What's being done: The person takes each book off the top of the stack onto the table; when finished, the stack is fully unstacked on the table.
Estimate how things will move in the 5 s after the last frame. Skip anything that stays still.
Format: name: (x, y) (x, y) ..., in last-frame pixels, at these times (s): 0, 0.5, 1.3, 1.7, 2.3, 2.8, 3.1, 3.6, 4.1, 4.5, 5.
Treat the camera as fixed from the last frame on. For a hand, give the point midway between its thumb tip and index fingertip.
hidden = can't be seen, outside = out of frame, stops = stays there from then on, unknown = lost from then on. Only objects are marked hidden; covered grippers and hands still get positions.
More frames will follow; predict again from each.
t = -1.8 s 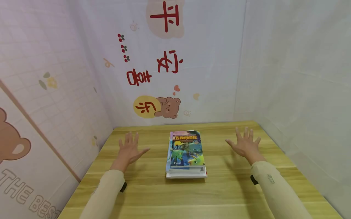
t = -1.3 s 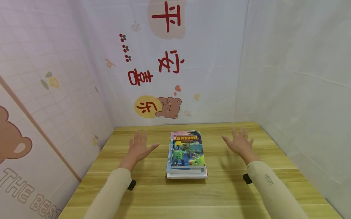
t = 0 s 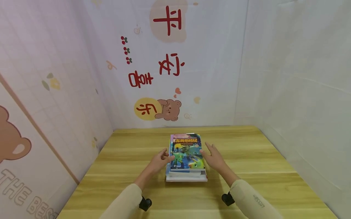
dark green cartoon adventure book: (187, 151) (187, 151) (185, 151) (182, 151) (181, 151) (168, 144) (153, 137) (134, 138) (131, 143) stops
left hand: (169, 153) (175, 158) (172, 157) (169, 159) (167, 159) (154, 153) (138, 146) (121, 146) (116, 144) (131, 140) (153, 142)
right hand: (204, 147) (201, 153) (205, 156) (203, 162) stops

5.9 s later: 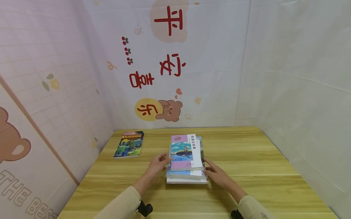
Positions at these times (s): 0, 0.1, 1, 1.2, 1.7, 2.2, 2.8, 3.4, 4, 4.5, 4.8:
pink book with sea picture: (186, 152) (186, 152) (187, 152) (186, 152) (185, 151) (182, 149) (175, 150) (163, 138) (155, 133) (156, 139) (155, 141)
left hand: (169, 157) (169, 158) (175, 162) (175, 163) (173, 162) (168, 157) (161, 157) (150, 147) (143, 141) (145, 142) (146, 136)

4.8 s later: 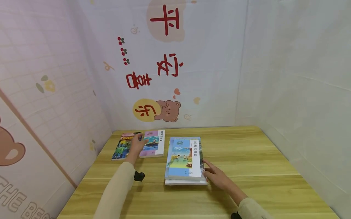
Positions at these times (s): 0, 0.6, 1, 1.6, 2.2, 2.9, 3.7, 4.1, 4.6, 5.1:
light blue book with field picture: (184, 158) (184, 158) (184, 158) (185, 159) (183, 161) (174, 160) (156, 159) (132, 165) (116, 181) (113, 180)
left hand: (144, 137) (155, 142) (163, 157) (171, 166) (167, 165) (157, 165) (139, 166) (113, 176) (94, 192) unknown

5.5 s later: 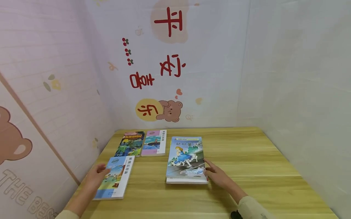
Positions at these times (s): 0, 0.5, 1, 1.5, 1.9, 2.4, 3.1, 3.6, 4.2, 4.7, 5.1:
fairy tale book with girl in blue dress: (186, 158) (186, 158) (186, 158) (186, 158) (186, 158) (183, 158) (170, 165) (159, 164) (143, 180) stops
left hand: (107, 167) (136, 158) (160, 159) (171, 164) (171, 165) (168, 165) (154, 171) (141, 170) (126, 186) (130, 177) (135, 165)

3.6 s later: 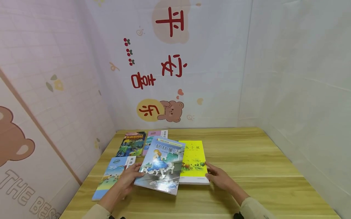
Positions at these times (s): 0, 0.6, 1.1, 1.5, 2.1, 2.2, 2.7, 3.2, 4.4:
fairy tale book with girl in blue dress: (161, 164) (145, 180) stops
yellow book: (192, 161) (192, 161) (192, 161) (192, 161) (187, 161) (187, 161) (187, 161) (188, 161) (204, 149)
left hand: (143, 170) (127, 186) (131, 177) (137, 165) (157, 162) (160, 163) (167, 167) (170, 167) (179, 171)
right hand: (206, 170) (206, 170) (206, 170) (206, 170) (206, 168) (205, 168) (203, 170) (206, 168) (222, 155)

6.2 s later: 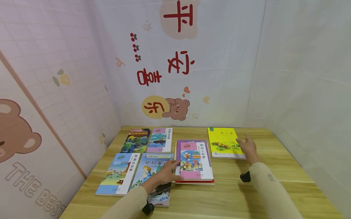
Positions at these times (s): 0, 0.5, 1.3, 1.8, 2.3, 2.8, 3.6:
pink book with colorful balcony picture: (196, 161) (196, 161) (196, 161) (197, 161) (198, 162) (202, 162) (205, 160)
right hand: (243, 137) (228, 142) (213, 164) (211, 167) (213, 169) (215, 167) (218, 160)

